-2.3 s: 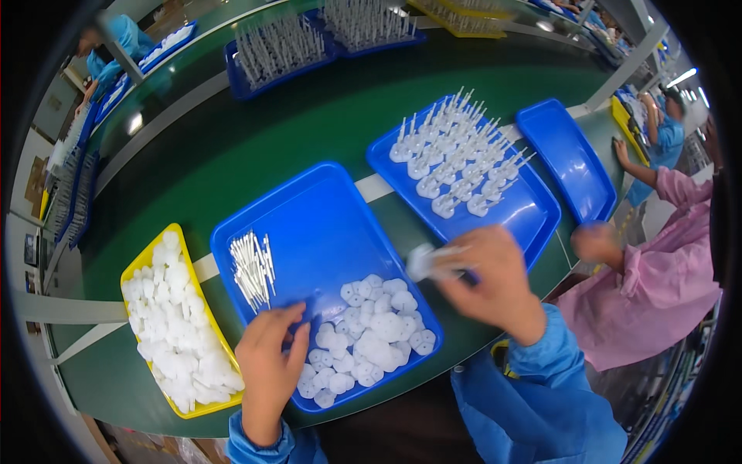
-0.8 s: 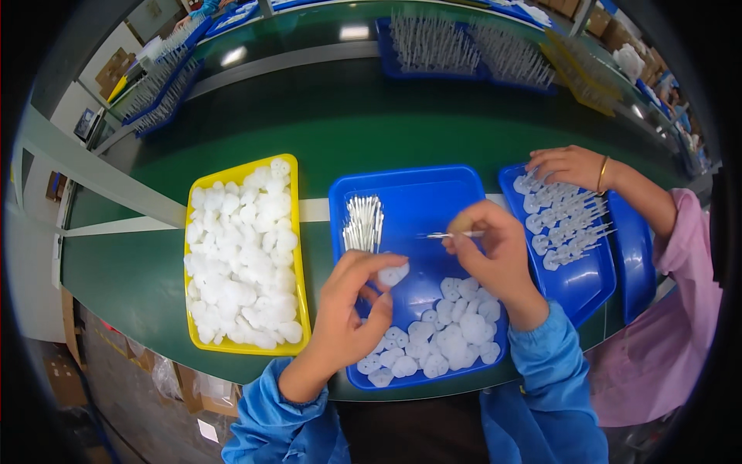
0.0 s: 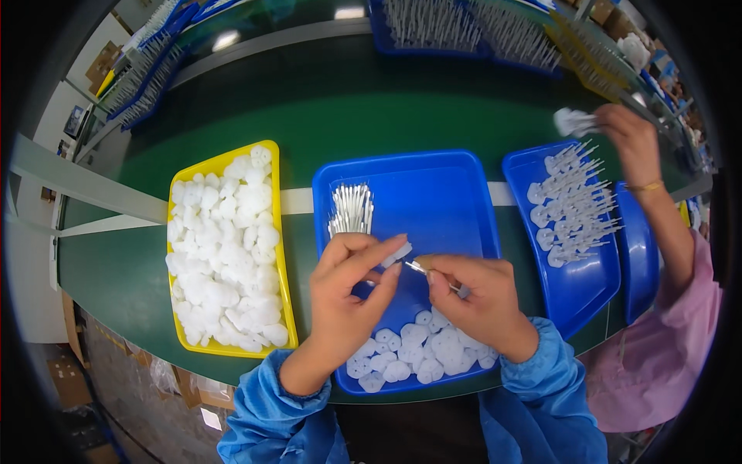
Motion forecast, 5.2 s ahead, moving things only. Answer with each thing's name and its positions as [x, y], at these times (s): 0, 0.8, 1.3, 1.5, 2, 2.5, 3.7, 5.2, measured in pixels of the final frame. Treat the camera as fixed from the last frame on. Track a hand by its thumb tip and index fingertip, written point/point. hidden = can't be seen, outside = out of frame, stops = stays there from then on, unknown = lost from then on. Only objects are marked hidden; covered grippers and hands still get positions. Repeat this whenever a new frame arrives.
white plastic disc: [397, 254] [404, 262] [404, 268] [405, 270] [402, 268] [406, 274] [335, 243] [383, 257]
thin white pin: [434, 277] [441, 273] [420, 266] hidden hidden hidden [351, 284] [410, 289]
left hand: [390, 270]/[398, 240] [397, 279]/[406, 244] [401, 287]/[404, 251] [412, 289]/[402, 245] [406, 290]/[406, 235] [406, 295]/[414, 240] [332, 249]/[334, 218] [383, 272]/[386, 238]
right hand: [427, 278]/[420, 260] [417, 277]/[423, 268] [417, 276]/[423, 265] [423, 280]/[423, 262] [441, 288]/[416, 269] [446, 291]/[417, 268] [387, 249]/[377, 241] [423, 282]/[423, 266]

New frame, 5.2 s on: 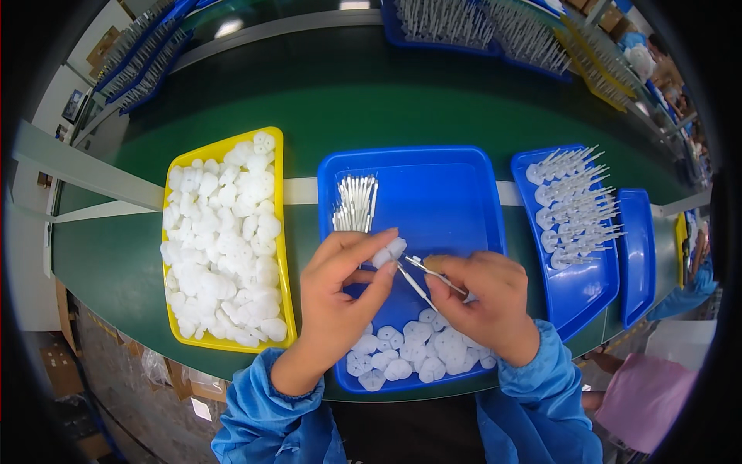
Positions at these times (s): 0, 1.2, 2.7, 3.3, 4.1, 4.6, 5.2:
white plastic disc: [390, 252] [404, 269] [376, 262] [392, 262] [401, 260] [403, 263] [401, 270]
thin white pin: [416, 287] [425, 297] [343, 300] [386, 297] [412, 299] [418, 294] hidden
thin white pin: [438, 276] [421, 270] [361, 295] [413, 295] [420, 295] [426, 293] hidden
left hand: [388, 267]/[394, 233] [397, 286]/[406, 250] [364, 250]/[369, 226] [397, 281]/[401, 231] [391, 276]/[407, 239] [390, 281]/[408, 245] [411, 295]/[403, 243]
right hand: [430, 280]/[431, 263] [417, 278]/[422, 266] [388, 208]/[385, 205] [420, 276]/[424, 261] [420, 281]/[427, 271] [418, 273]/[426, 264] [432, 277]/[431, 256]

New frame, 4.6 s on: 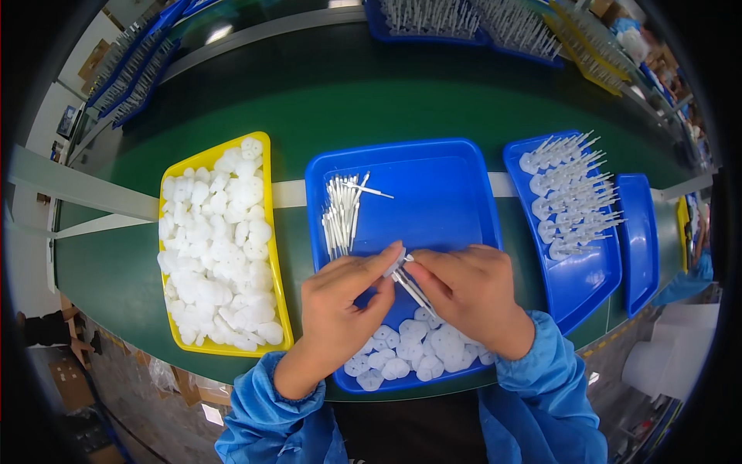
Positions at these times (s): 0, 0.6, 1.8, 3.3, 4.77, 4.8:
white plastic disc: [395, 261] [392, 269] [407, 269] [607, 245] stops
left hand: [384, 280]/[399, 243] [405, 294]/[393, 242] [388, 287]/[395, 225] [441, 325]/[463, 289] [333, 325]/[350, 302] [331, 325]/[349, 302]
right hand: [410, 271]/[418, 261] [425, 275]/[421, 254] [433, 276]/[426, 266] [598, 259]/[600, 254] [549, 284]/[557, 272] [550, 284]/[557, 274]

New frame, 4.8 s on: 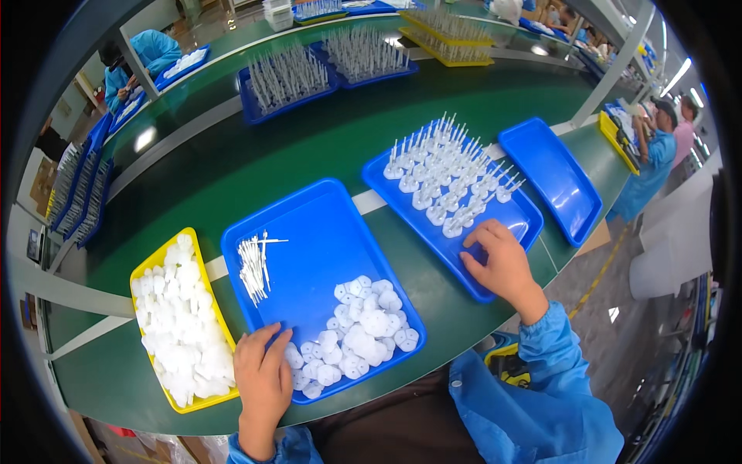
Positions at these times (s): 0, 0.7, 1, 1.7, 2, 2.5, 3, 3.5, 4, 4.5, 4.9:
bunch of thin white pins: [254, 268] [254, 268] [254, 268] [257, 264] [260, 270] [285, 270] [286, 255] stops
white plastic disc: hidden hidden hidden hidden hidden hidden [272, 308] [276, 283] [273, 285] [278, 288] [289, 292]
thin white pin: hidden hidden hidden hidden hidden hidden [279, 265] [308, 290] [303, 293] [314, 291] [302, 287]
left hand: [280, 360]/[286, 337] [284, 356]/[284, 338] [283, 358]/[285, 339] [288, 364]/[289, 338] [291, 361]/[286, 336] [296, 364]/[286, 346] [275, 323]/[258, 304] [277, 295]/[266, 267] [282, 301]/[265, 270] [284, 301]/[273, 274] [289, 308]/[281, 279]
right hand: [464, 260]/[466, 248] [476, 237]/[479, 231] [464, 256]/[471, 255] [274, 240]/[262, 234] [281, 259]/[271, 253] [287, 276]/[280, 272] [293, 275]/[278, 264] [311, 294]/[291, 282] [309, 299]/[289, 285] [308, 298]/[303, 289] [307, 291]/[306, 281]

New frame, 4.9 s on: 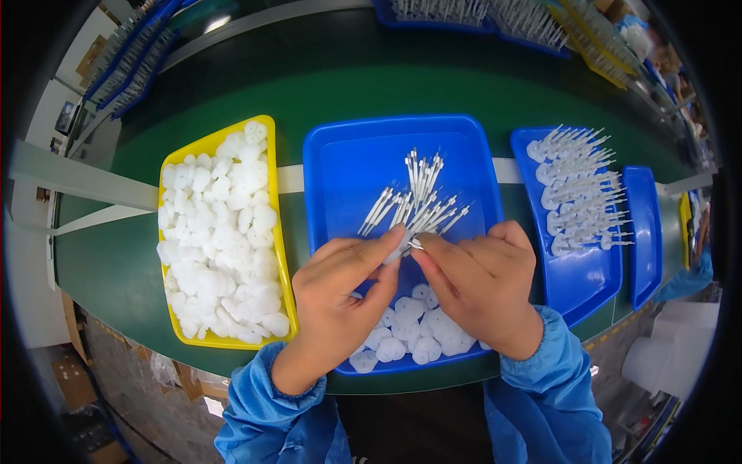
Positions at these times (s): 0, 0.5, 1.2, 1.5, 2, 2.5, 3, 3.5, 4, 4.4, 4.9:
white plastic disc: [398, 246] [408, 251] [419, 266] [385, 245] [352, 226] [381, 242] [387, 239] [394, 247] [397, 255] [403, 257] [412, 263]
thin white pin: [420, 247] [448, 264] [419, 266] [403, 267] [379, 265] [403, 278] [411, 272] [416, 278] [420, 284] hidden hidden
thin white pin: hidden hidden hidden hidden [374, 187] [429, 262] [425, 256] [416, 250] [441, 265] hidden hidden
left hand: [385, 264]/[398, 228] [411, 277]/[402, 228] [411, 291]/[425, 236] [384, 266]/[390, 228] [358, 237]/[349, 194] [385, 256]/[381, 217] [384, 258]/[386, 223] [384, 263]/[395, 229] [387, 273]/[400, 236] [404, 282]/[403, 231] [410, 288]/[421, 235]
right hand: [424, 254]/[430, 242] [427, 264]/[429, 250] [444, 283]/[426, 259] [459, 270]/[449, 253] [393, 198]/[388, 189] [416, 267]/[415, 250] [416, 267]/[421, 247] [410, 266]/[415, 256] [412, 264]/[416, 253] [437, 275]/[432, 246] [442, 286]/[423, 260]

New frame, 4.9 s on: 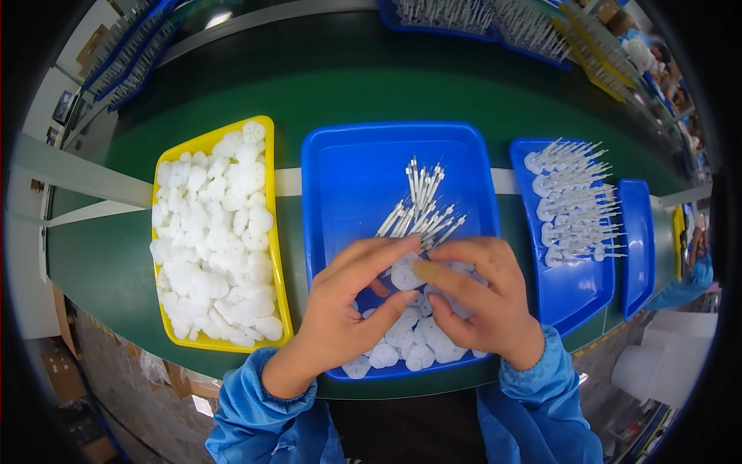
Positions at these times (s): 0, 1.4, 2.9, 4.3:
white plastic disc: [408, 271] [387, 252] [397, 255] [400, 262]
thin white pin: hidden [387, 291] [403, 295] [418, 293]
thin white pin: hidden [433, 278] [419, 262] hidden
left hand: [405, 295]/[419, 243] [384, 275]/[388, 227] [375, 272]/[397, 241] [407, 288]/[402, 241]
right hand: [437, 294]/[420, 269] [422, 280]/[423, 262] [414, 274]/[422, 263] [413, 275]/[418, 263]

